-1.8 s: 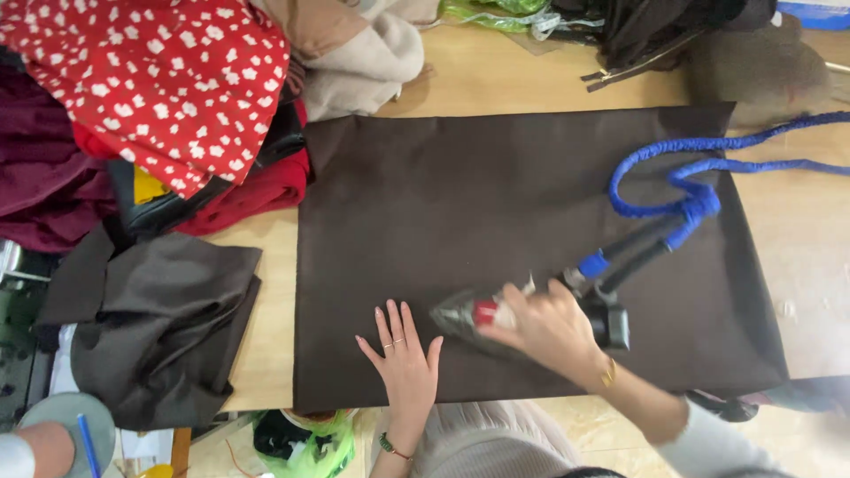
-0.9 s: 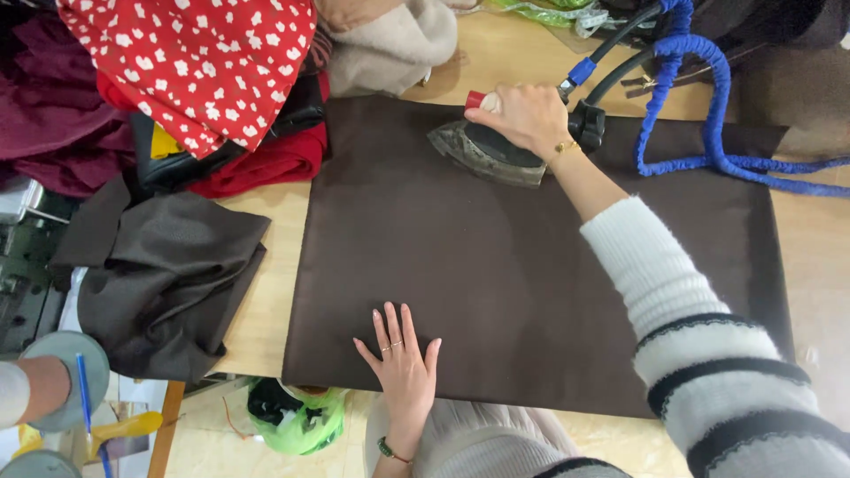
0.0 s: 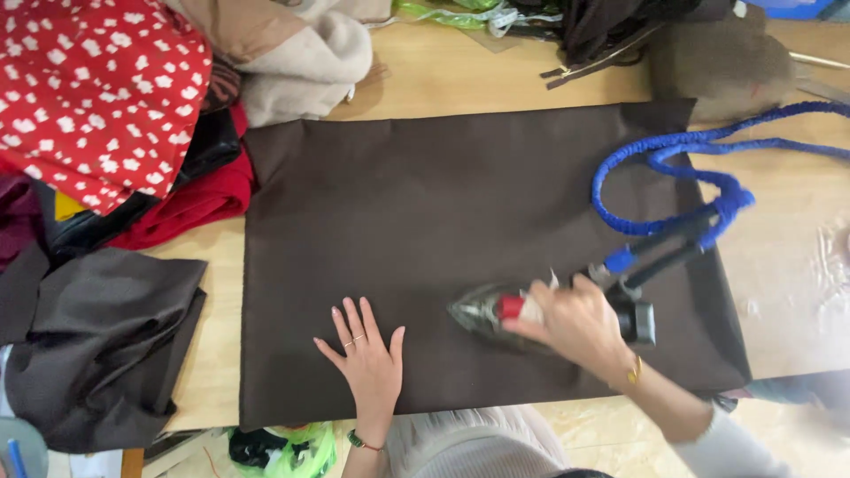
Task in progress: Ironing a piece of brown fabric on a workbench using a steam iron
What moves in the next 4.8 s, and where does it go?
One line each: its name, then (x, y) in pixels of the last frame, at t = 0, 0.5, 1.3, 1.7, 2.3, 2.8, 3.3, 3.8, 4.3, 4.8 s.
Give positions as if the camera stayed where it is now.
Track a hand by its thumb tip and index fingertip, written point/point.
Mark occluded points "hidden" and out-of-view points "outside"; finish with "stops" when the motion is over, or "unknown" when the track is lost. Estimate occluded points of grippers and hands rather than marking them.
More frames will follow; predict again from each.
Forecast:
steam iron with red handle: (545, 316) (521, 149) (535, 217) (553, 325) (557, 200) (527, 139) (551, 185) (501, 155) (491, 182) (488, 180)
left hand: (402, 326)/(362, 300) (403, 327)/(362, 302) (400, 327)/(361, 300) (403, 329)/(366, 299) (467, 338)/(436, 303) (573, 333)/(542, 295) (575, 331)/(554, 300) (573, 337)/(553, 307) (566, 355)/(549, 321) (537, 361)/(516, 321)
right hand: (503, 325)/(546, 308) (484, 127)/(524, 124) (495, 209)/(534, 197) (509, 324)/(552, 308) (520, 179)/(561, 172) (493, 122)/(527, 108) (513, 183)/(545, 162) (461, 145)/(497, 133) (451, 177)/(481, 156) (446, 181)/(483, 156)

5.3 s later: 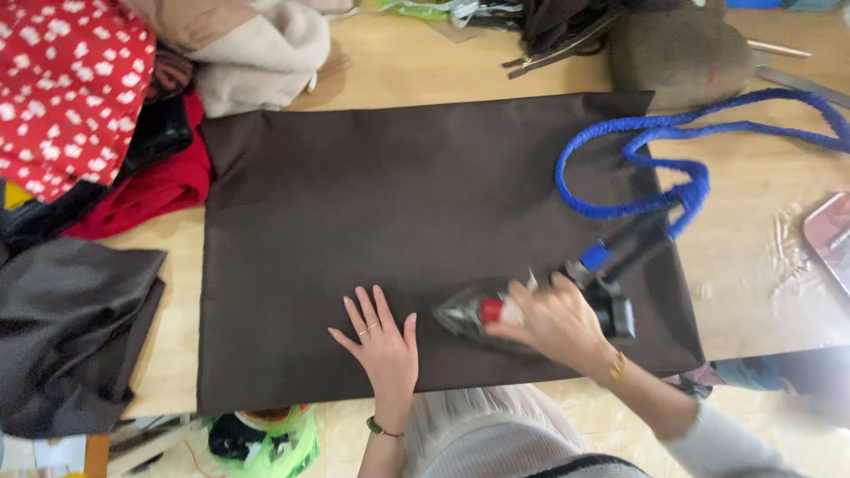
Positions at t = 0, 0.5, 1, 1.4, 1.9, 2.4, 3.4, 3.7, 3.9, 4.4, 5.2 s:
steam iron with red handle: (529, 316) (570, 225) (558, 169) (578, 174) (578, 174) (578, 174) (578, 174) (563, 169) (565, 187) (523, 315) (476, 319)
reddish-brown iron rest pad: (833, 242) (833, 242) (833, 242) (833, 242) outside outside (774, 303) stops
left hand: (413, 313)/(375, 289) (417, 310)/(380, 284) (415, 309)/(379, 284) (453, 319)/(415, 293) (609, 352)/(602, 307) (610, 360)/(606, 317) (575, 348)/(561, 305) (574, 347)/(552, 309) (569, 345)/(568, 332) (468, 385)/(469, 380) (399, 373)/(355, 359)
right hand: (486, 330)/(521, 302) (535, 212)/(572, 201) (527, 148)/(546, 113) (781, 253)/(809, 241) outside outside (574, 214)/(603, 168) (530, 137)/(566, 128) (528, 168)/(552, 153) (478, 339)/(511, 315) (436, 338)/(460, 310)

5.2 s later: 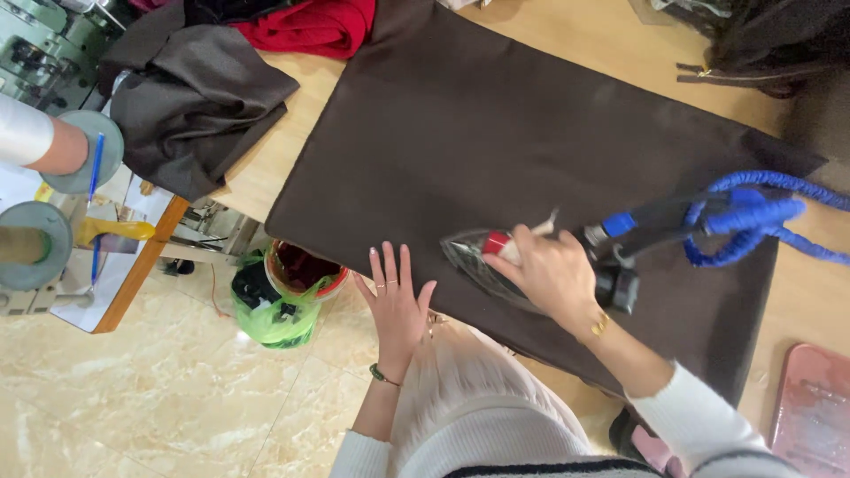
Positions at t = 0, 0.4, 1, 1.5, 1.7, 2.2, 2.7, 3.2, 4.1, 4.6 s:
steam iron with red handle: (531, 266) (548, 176) (554, 175) (597, 189) (617, 141) (593, 274) (660, 201) (658, 255) (549, 241) (552, 236)
left hand: (435, 280)/(405, 246) (434, 281)/(404, 247) (429, 279)/(401, 246) (430, 282)/(401, 248) (431, 282)/(403, 247) (466, 279)/(441, 242) (521, 296)/(510, 255) (527, 297)/(511, 256) (445, 293)/(412, 268) (446, 293)/(416, 265)
right hand: (487, 262)/(521, 250) (504, 155)/(547, 146) (516, 147)/(558, 141) (565, 163)/(608, 158) (588, 100)/(629, 103) (547, 263)/(594, 251) (629, 169)/(673, 172) (617, 239)/(661, 235) (502, 238)/(534, 219) (502, 229)/(536, 210)

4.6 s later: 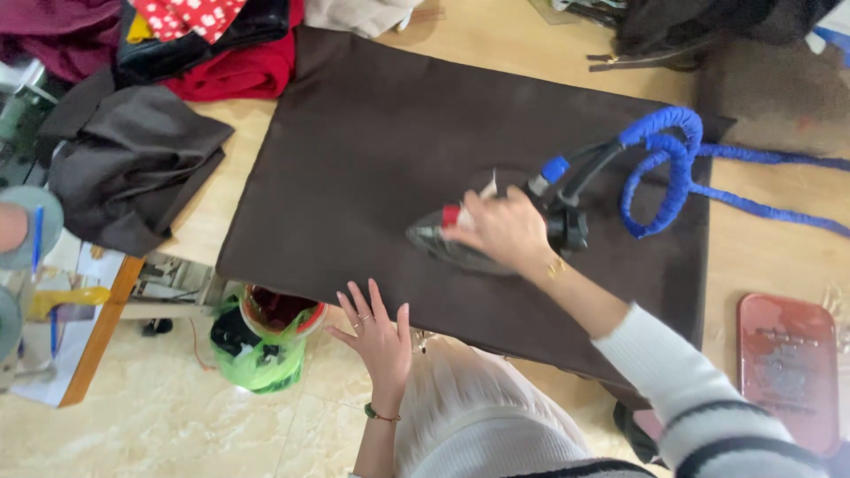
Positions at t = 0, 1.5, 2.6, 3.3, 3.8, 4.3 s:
steam iron with red handle: (494, 232) outside (831, 369) (844, 361) (523, 237) (450, 139)
large folded brown fabric: (481, 212) (472, 208) (511, 229) stops
left hand: (406, 305)/(371, 282) (295, 239)/(268, 222) (337, 240)/(330, 233) (421, 242)/(392, 217) (407, 249)/(377, 219) (403, 251)/(374, 212)
right hand: (443, 234)/(473, 211) (702, 219)/(729, 210) (813, 363)/outside (784, 323)/(800, 278) (503, 238)/(520, 209) (420, 119)/(453, 111)

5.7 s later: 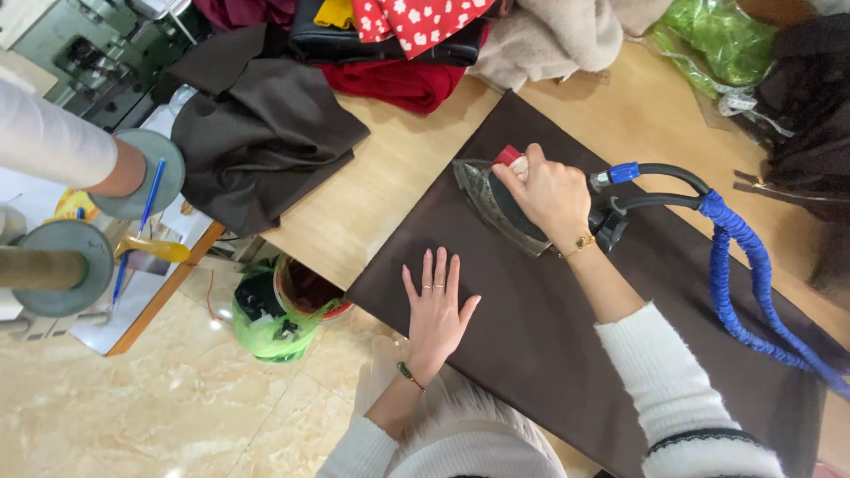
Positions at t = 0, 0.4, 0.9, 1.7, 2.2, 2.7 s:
steam iron with red handle: (529, 202) (528, 203) (530, 252) (568, 153) (544, 213) (558, 154)
right hand: (497, 171)/(531, 169) (495, 170)/(531, 170) (498, 226)/(533, 220) (542, 105)/(575, 118) (512, 179)/(547, 181) (532, 108)/(570, 124)

